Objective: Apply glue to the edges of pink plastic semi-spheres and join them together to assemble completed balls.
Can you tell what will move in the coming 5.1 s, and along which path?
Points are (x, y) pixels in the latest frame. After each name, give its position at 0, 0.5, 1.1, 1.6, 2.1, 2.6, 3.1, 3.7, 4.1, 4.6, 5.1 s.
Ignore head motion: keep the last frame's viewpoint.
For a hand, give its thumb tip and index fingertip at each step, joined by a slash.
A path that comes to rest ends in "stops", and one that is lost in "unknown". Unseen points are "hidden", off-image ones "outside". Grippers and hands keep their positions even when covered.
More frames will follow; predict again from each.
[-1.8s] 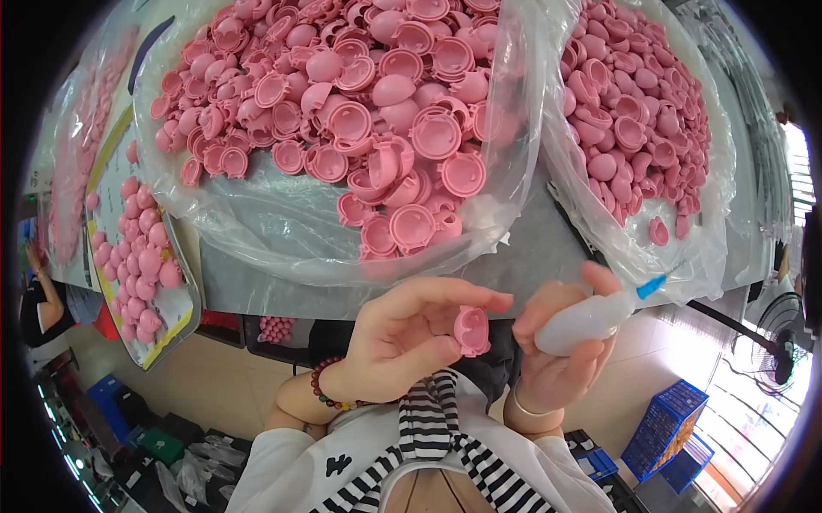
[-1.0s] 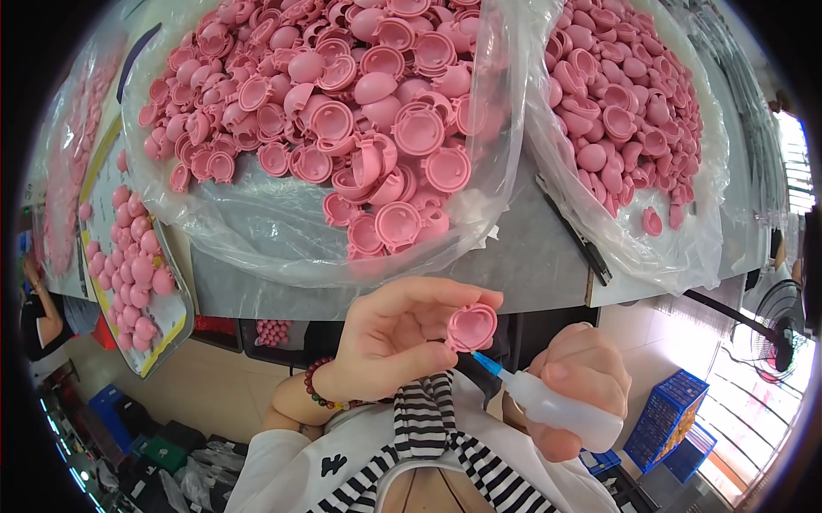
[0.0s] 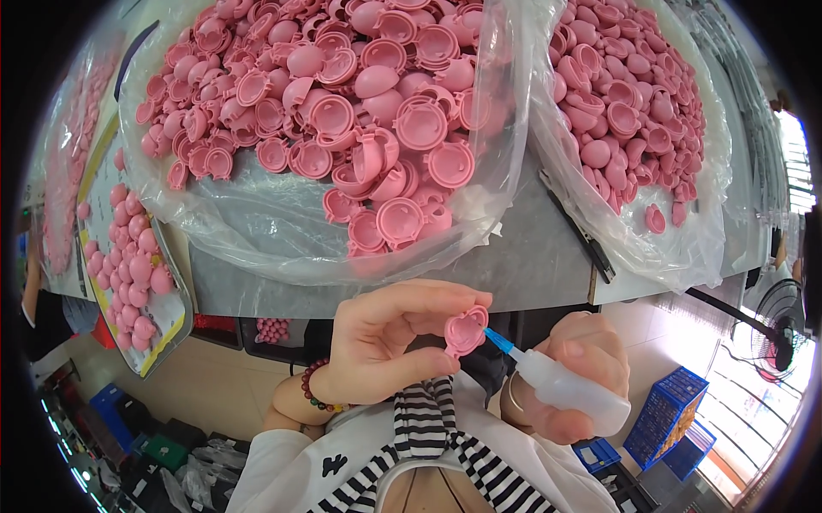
glue bottle with blue nozzle: (568, 389) (557, 398) (723, 255) (721, 247) (721, 247) (721, 247) (721, 247) (721, 247) (721, 247) (722, 250) (735, 283)
pink rimmed half-shell: (466, 331) (456, 317) (472, 347) (491, 344) (482, 332) (473, 321) (484, 329) (474, 330) (458, 346) (462, 366) (449, 368)
pink domed half-shell: (655, 219) (655, 219) (655, 219) (683, 213) (557, 248) (509, 329) (501, 330) (488, 333) (466, 354) (460, 368) (449, 368)
left hand: (455, 373)/(462, 298) (442, 356)/(448, 292) (458, 390)/(464, 321) (473, 382)/(484, 316) unknown
right hand: (567, 459)/(568, 340) (542, 453)/(543, 359) (709, 246)/(726, 250) (648, 222)/(660, 203) (534, 268)/(539, 231) (497, 339)/(519, 305) (489, 338)/(509, 308) (489, 346)/(504, 339) (570, 340)/(582, 338) (719, 238)/(719, 234) (731, 268)/(738, 259)

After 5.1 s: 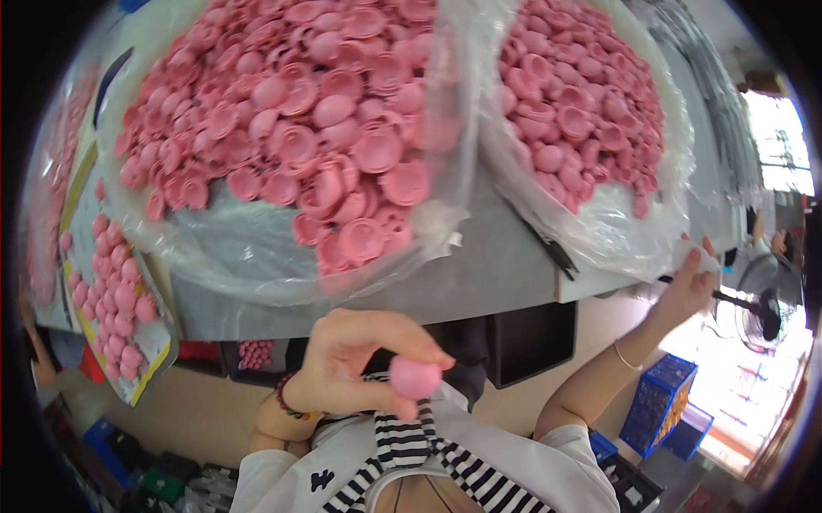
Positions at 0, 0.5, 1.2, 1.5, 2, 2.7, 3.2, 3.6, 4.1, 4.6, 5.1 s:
glue bottle with blue nozzle: (701, 262) (691, 242) (680, 245) (680, 245) (680, 245) (680, 245) (680, 245) (694, 243) (707, 241) (576, 346) (530, 399)
pink rimmed half-shell: (415, 376) (396, 374) (412, 356) (426, 354) (428, 367) (189, 360) hidden hidden hidden hidden hidden
pink domed half-shell: (415, 376) (396, 374) (414, 357) (431, 353) (430, 368) (189, 360) hidden hidden hidden hidden hidden
crumpled white tissue: (439, 228) (439, 228) (474, 348) (428, 367) (445, 375) (461, 164) stops
pink rimmed half-shell: (194, 192) (194, 192) (194, 192) (194, 192) (194, 192) (194, 192) (194, 192) (156, 301) (394, 385) (449, 329) (437, 338)
left hand: (418, 423)/(427, 359) (393, 418)/(404, 345) (426, 404)/(418, 329) (438, 378)/(441, 335) (438, 407)/(438, 344) (196, 368)/(183, 335) (177, 235)/(167, 215) (157, 295)/(153, 272) (387, 429)/(384, 367) (439, 377)/(435, 300) (423, 367)/(426, 310)
right hand: (695, 248)/(702, 239) (690, 235)/(704, 241) (471, 355)/(477, 347) (449, 380)/(444, 368) (453, 389)/(448, 381) (553, 256)/(558, 232) (671, 226)/(682, 226) (670, 225)/(675, 222) (689, 234)/(686, 235) (573, 398)/(569, 329) (528, 464)/(513, 364)

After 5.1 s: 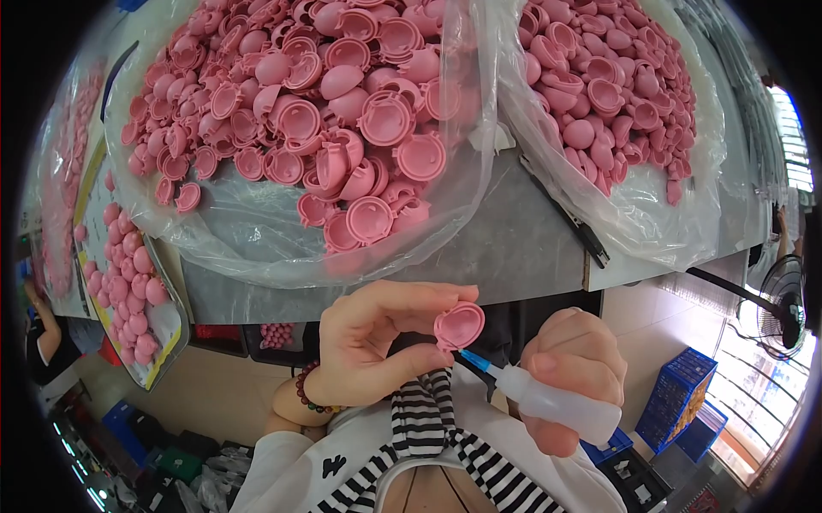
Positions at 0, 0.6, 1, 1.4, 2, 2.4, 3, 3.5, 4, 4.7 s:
glue bottle with blue nozzle: (555, 401) (555, 395) (546, 383) (710, 294) (721, 219) stops
pink rimmed half-shell: (460, 326) (455, 330) (447, 326) (446, 346) (449, 353) (453, 350) (436, 328) (462, 330) (460, 328) (415, 341)
pink domed half-shell: hidden hidden hidden hidden hidden (624, 169) (511, 249) (476, 331) (471, 331) (419, 345)
left hand: (444, 355)/(449, 295) (445, 376)/(441, 300) (442, 354)/(443, 301) (429, 362)/(442, 329) (433, 390)/(441, 310) (444, 388)/(448, 312) (436, 371)/(434, 294) (462, 355)/(459, 302) (464, 370)/(468, 295) (374, 377)/(434, 317)
right hand: (544, 472)/(541, 361) (546, 465)/(539, 346) (549, 463)/(540, 336) (721, 297)/(739, 278) (733, 230)/(747, 236) (618, 186)/(623, 162) (524, 269)/(525, 229) (472, 338)/(481, 305) (477, 347)/(487, 340) (744, 288)/(752, 290)

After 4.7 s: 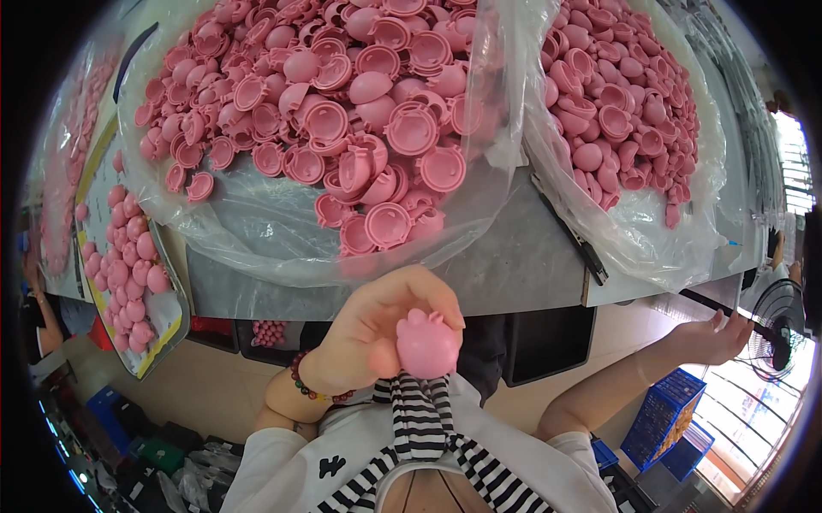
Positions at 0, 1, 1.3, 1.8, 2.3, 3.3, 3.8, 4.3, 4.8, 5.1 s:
glue bottle with blue nozzle: (717, 241) (706, 301) (612, 316) (552, 343) (567, 417) (561, 393) (676, 319) (722, 254) stops
pink rimmed half-shell: (426, 344) (120, 261) hidden hidden hidden hidden hidden hidden hidden hidden
pink domed half-shell: (429, 348) (121, 260) hidden hidden hidden hidden hidden hidden hidden hidden
pink rimmed half-shell: (200, 186) (200, 186) (195, 190) (462, 338) (457, 333) (453, 336) (457, 343) (440, 364) (460, 362) (456, 352)
pink domed half-shell: (672, 215) (672, 215) (672, 215) (672, 215) (672, 215) (672, 215) (672, 215) (672, 215) (680, 212) (654, 246)
left hand: (387, 376)/(443, 322) (127, 253)/(112, 235) (190, 200)/(189, 184) (461, 376)/(454, 295) (441, 366)/(451, 301) (442, 369)/(450, 309) (436, 356)/(450, 342) (405, 381)/(449, 320) (429, 394)/(453, 320) (433, 384)/(449, 313)
right hand: (735, 308)/(743, 310) (710, 318)/(706, 267) (623, 344)/(600, 285) (554, 385)/(533, 299) (561, 483)/(563, 378) (550, 455)/(546, 343) (678, 345)/(706, 304) (711, 247)/(724, 248) (679, 213)/(691, 201) (634, 257)/(649, 235)

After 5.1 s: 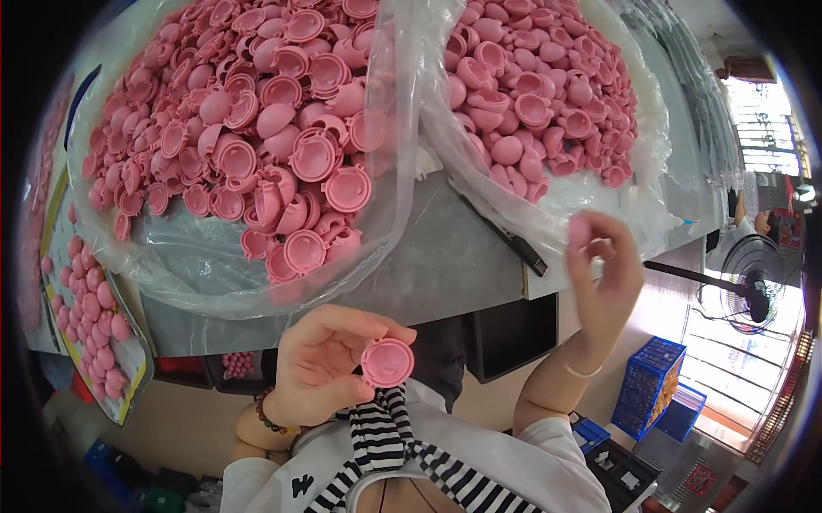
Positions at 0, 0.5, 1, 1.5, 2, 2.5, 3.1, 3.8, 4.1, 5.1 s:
glue bottle with blue nozzle: (668, 224) (668, 224) (668, 224) (668, 224) (668, 224) (668, 224) (672, 257) (534, 330) (463, 354) (495, 402)
pink rimmed half-shell: (387, 363) (382, 347) (403, 340) (404, 340) (402, 352) (366, 353) (143, 345) (116, 367) stops
pink domed half-shell: (579, 231) (433, 267) (417, 336) (410, 344) (408, 355) (367, 354) (145, 345) (116, 367) stops
pink rimmed half-shell: (122, 227) (122, 227) (122, 227) (122, 227) (122, 227) (122, 227) (122, 227) (202, 291) (376, 336) (397, 348)
left hand: (372, 396)/(376, 327) (375, 381)/(371, 317) (401, 358)/(394, 313) (417, 374)/(407, 306) (410, 384)/(415, 329) (337, 373)/(404, 335) (158, 363)/(138, 336) (206, 293)/(188, 275) (382, 356)/(366, 313) (390, 388)/(381, 316)
right hand: (571, 243)/(583, 218) (465, 279)/(452, 243) (418, 349)/(423, 312) (418, 360)/(431, 344) (442, 366)/(449, 360) (678, 214)/(683, 218) (675, 251)/(677, 231) (543, 351)/(517, 285) (444, 395)/(418, 322) (502, 466)/(474, 362)

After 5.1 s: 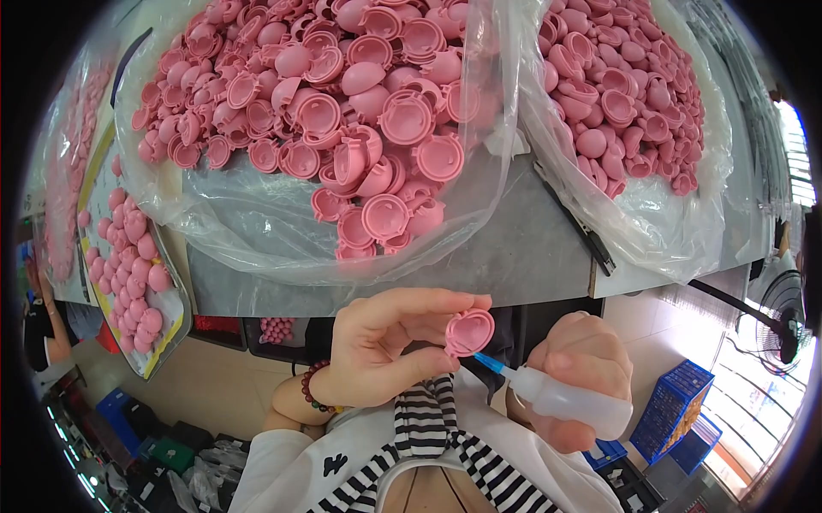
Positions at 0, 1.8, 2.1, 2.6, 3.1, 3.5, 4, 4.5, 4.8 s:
glue bottle with blue nozzle: (568, 400) (729, 234) (729, 234) (729, 234) (729, 234) (729, 234) (729, 234) (729, 234) (745, 257)
pink rimmed half-shell: (470, 332) (479, 337) (481, 347) (463, 333) (479, 329) (474, 333) (466, 344) (438, 367) (365, 388)
pink domed half-shell: hidden (649, 167) (658, 182) (526, 259) (499, 329) (487, 338) (476, 350) (430, 380) (364, 391)
left hand: (455, 374)/(457, 297) (473, 378)/(480, 322) (471, 386)/(477, 314) (454, 370)/(460, 293) (469, 346)/(477, 299) (478, 366)/(487, 306) (460, 392)/(487, 322) (422, 415)/(466, 336) (374, 405)/(359, 350)
right hand: (559, 467)/(551, 356) (735, 253)/(751, 262) (636, 186)/(648, 163) (521, 281)/(532, 241) (488, 339)/(506, 306) (487, 343)/(499, 329) (618, 339)/(631, 325) (717, 223)/(724, 224) (737, 242)/(735, 239)

